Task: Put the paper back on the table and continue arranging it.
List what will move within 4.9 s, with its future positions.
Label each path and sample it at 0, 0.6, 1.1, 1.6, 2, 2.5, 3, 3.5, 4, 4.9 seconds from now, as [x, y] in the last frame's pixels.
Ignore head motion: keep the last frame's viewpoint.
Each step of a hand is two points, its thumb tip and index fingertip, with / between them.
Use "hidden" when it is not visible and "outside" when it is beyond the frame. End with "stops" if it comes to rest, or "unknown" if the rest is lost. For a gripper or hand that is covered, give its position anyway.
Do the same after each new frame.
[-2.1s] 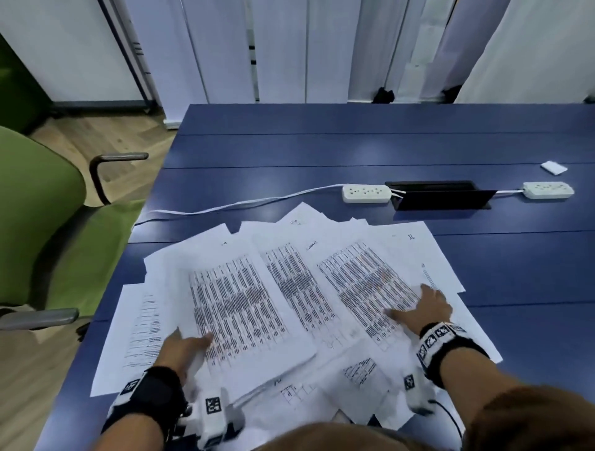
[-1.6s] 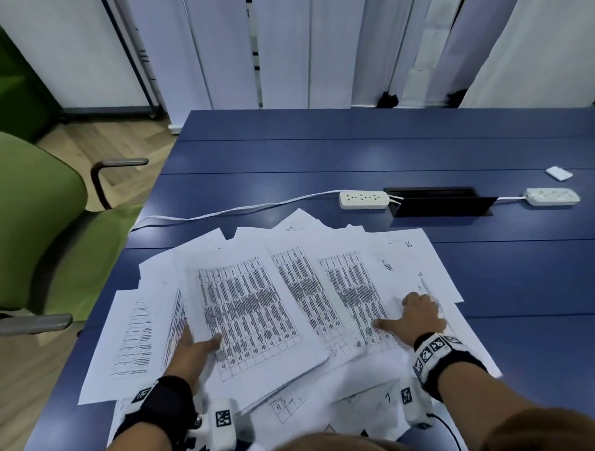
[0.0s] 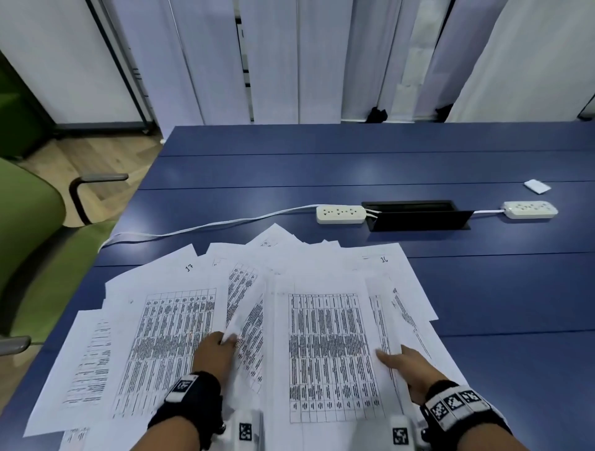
stack of printed papers: [330, 355] [312, 363] [322, 362] [332, 348] [279, 331] [201, 360] [186, 349] [214, 346] [272, 351] [193, 346]
left hand: [233, 335]/[231, 352] [246, 380]/[243, 372] [252, 357]/[251, 360] [174, 350]/[159, 338] [148, 388]/[112, 367] [175, 370]/[154, 357] [141, 367]/[129, 347] [169, 358]/[170, 346] [238, 341]/[229, 319] [160, 375]/[137, 373]
right hand: [372, 353]/[375, 355] [345, 354]/[357, 343] [353, 368]/[361, 362] [369, 358]/[373, 344] [307, 337]/[318, 330] [229, 365]/[252, 340] [251, 336]/[300, 330] [306, 344]/[306, 335] [315, 341]/[337, 339] [323, 330]/[327, 331]

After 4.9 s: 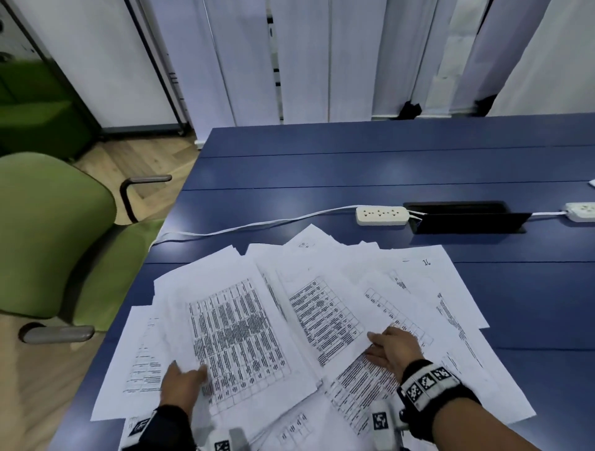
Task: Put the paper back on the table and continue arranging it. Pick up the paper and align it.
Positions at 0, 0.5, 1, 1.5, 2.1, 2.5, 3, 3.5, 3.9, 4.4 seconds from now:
stack of printed papers: [238, 344] [239, 344] [263, 277] [322, 353] [333, 334] [306, 272] [308, 296] [305, 303] [304, 309] [309, 314]
left hand: [210, 370]/[187, 367] [207, 360]/[194, 363] [225, 297]/[219, 277] [285, 353]/[285, 323] [297, 351]/[273, 311] [270, 312]/[261, 277] [278, 320]/[266, 277] [278, 302]/[265, 266] [274, 288]/[245, 247] [237, 241]/[240, 250]
right hand: [368, 336]/[373, 337] [401, 308]/[403, 318] [398, 337]/[397, 324] [404, 333]/[397, 344] [370, 347]/[370, 332] [349, 301]/[363, 272] [349, 307]/[359, 264] [345, 307]/[353, 276] [353, 280]/[403, 231] [351, 283]/[376, 253]

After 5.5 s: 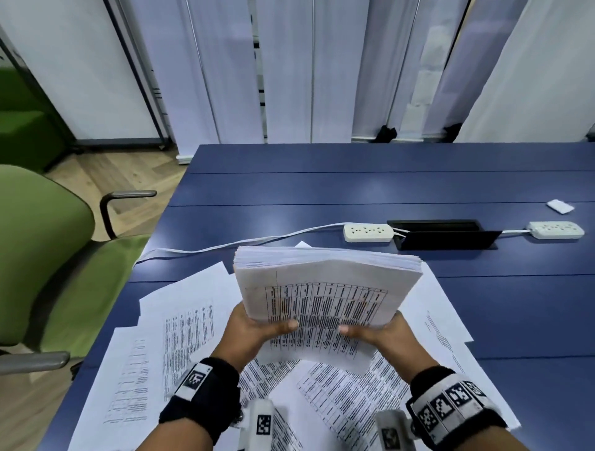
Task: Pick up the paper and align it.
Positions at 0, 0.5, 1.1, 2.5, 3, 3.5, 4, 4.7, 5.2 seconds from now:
stack of printed papers: [324, 305] [355, 312] [374, 384] [321, 362] [273, 383] [275, 378] [231, 355] [312, 298] [334, 340]
printed sheets marked 9: hidden hidden hidden [401, 361] [372, 362] [385, 356] [386, 338] [392, 324] hidden
left hand: [300, 324]/[286, 295] [319, 308]/[312, 291] [321, 369]/[314, 364] [294, 386]/[274, 358] [250, 416]/[220, 410] [246, 398]/[236, 399] [202, 391]/[186, 370] [277, 317]/[267, 287] [306, 340]/[290, 313]
right hand: [342, 330]/[353, 304] [386, 300]/[403, 294] [410, 382]/[426, 384] [418, 361]/[440, 341] [430, 352]/[429, 353] [450, 368]/[439, 352] [435, 365]/[439, 359] [390, 369]/[391, 354] [394, 375]/[398, 350]

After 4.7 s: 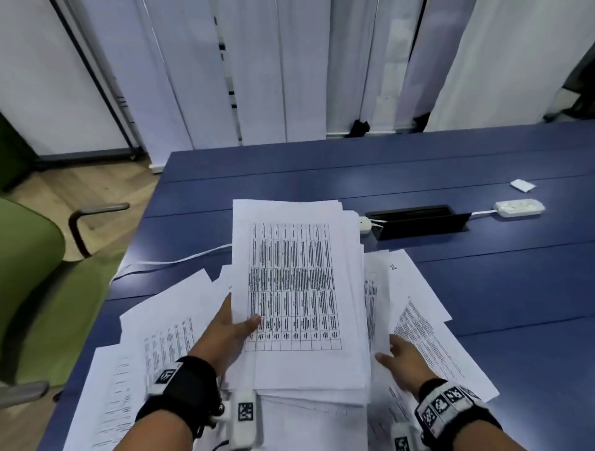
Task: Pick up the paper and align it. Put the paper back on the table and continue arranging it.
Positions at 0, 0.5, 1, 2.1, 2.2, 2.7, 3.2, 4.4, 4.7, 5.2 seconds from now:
stack of printed papers: [296, 296] [322, 334] [320, 330] [336, 357] [344, 349] [391, 260] [324, 324] [311, 361] [312, 361] [305, 333]
left hand: [262, 318]/[251, 289] [295, 337]/[276, 313] [294, 323]/[289, 322] [240, 380]/[207, 364] [235, 391]/[200, 371] [238, 390]/[211, 367] [242, 327]/[238, 346] [264, 390]/[260, 401] [270, 391]/[258, 386] [264, 366]/[241, 348]
right hand: [377, 356]/[378, 341] [382, 361]/[384, 337] [386, 374]/[378, 348] [375, 355]/[380, 337] [384, 345]/[386, 332] [442, 274]/[439, 268] [379, 322]/[377, 311] [343, 343]/[357, 346] [360, 343]/[364, 348] [348, 339]/[348, 324]

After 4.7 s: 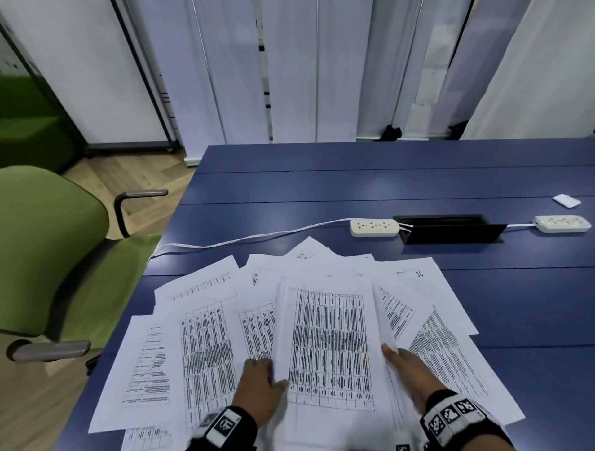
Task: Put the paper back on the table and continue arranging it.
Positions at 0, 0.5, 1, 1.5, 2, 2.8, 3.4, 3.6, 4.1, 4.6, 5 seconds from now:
stack of printed papers: [331, 353] [327, 324] [319, 277] [332, 290] [325, 293] [322, 296] [323, 296] [323, 291] [324, 276] [192, 348] [221, 359]
left hand: [288, 376]/[277, 370] [287, 349]/[264, 332] [277, 293]/[269, 275] [278, 275]/[283, 271] [293, 295]/[284, 274] [283, 290]/[273, 264] [276, 286]/[276, 270] [298, 298]/[286, 276] [289, 309]/[288, 313] [169, 384]/[163, 385] [186, 380]/[179, 380]
right hand: [380, 341]/[384, 347] [369, 334]/[371, 319] [369, 285]/[369, 272] [369, 287]/[379, 270] [351, 304]/[362, 285] [352, 307]/[361, 276] [361, 313]/[367, 282] [344, 311]/[355, 286] [347, 303]/[351, 295] [301, 378]/[339, 332] [307, 352]/[314, 347]

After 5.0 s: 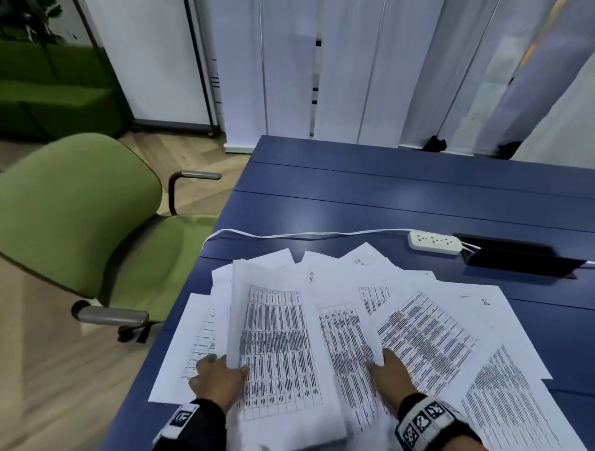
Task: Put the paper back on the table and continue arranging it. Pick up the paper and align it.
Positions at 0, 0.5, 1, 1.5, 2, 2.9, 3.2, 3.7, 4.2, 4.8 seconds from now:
stack of printed papers: [279, 353] [281, 353] [276, 354] [284, 373] [279, 360] [264, 365] [277, 358] [279, 369] [273, 354] [293, 359]
small sheaf of printed sheets: [353, 363] [355, 363] [400, 289] [301, 371] hidden hidden hidden hidden hidden hidden
printed sheets marked 23: [428, 344] [428, 344] [428, 344] [428, 344] [422, 354] [369, 351] [420, 318] [384, 279] [325, 348] [301, 357]
left hand: [245, 369]/[236, 367] [258, 356]/[249, 353] [249, 367]/[225, 332] [238, 356]/[226, 352] [243, 366]/[214, 336] [246, 370]/[220, 340] [242, 365]/[216, 338] [267, 364]/[241, 337] [250, 362]/[238, 325] [264, 359]/[248, 334]
right hand: [367, 361]/[372, 357] [358, 368]/[363, 355] [450, 287]/[444, 288] [330, 365]/[343, 362] [423, 376]/[485, 403] [388, 372]/[418, 355] [448, 344]/[464, 340] [413, 305]/[421, 299] [384, 360]/[380, 363] [362, 365]/[352, 357]

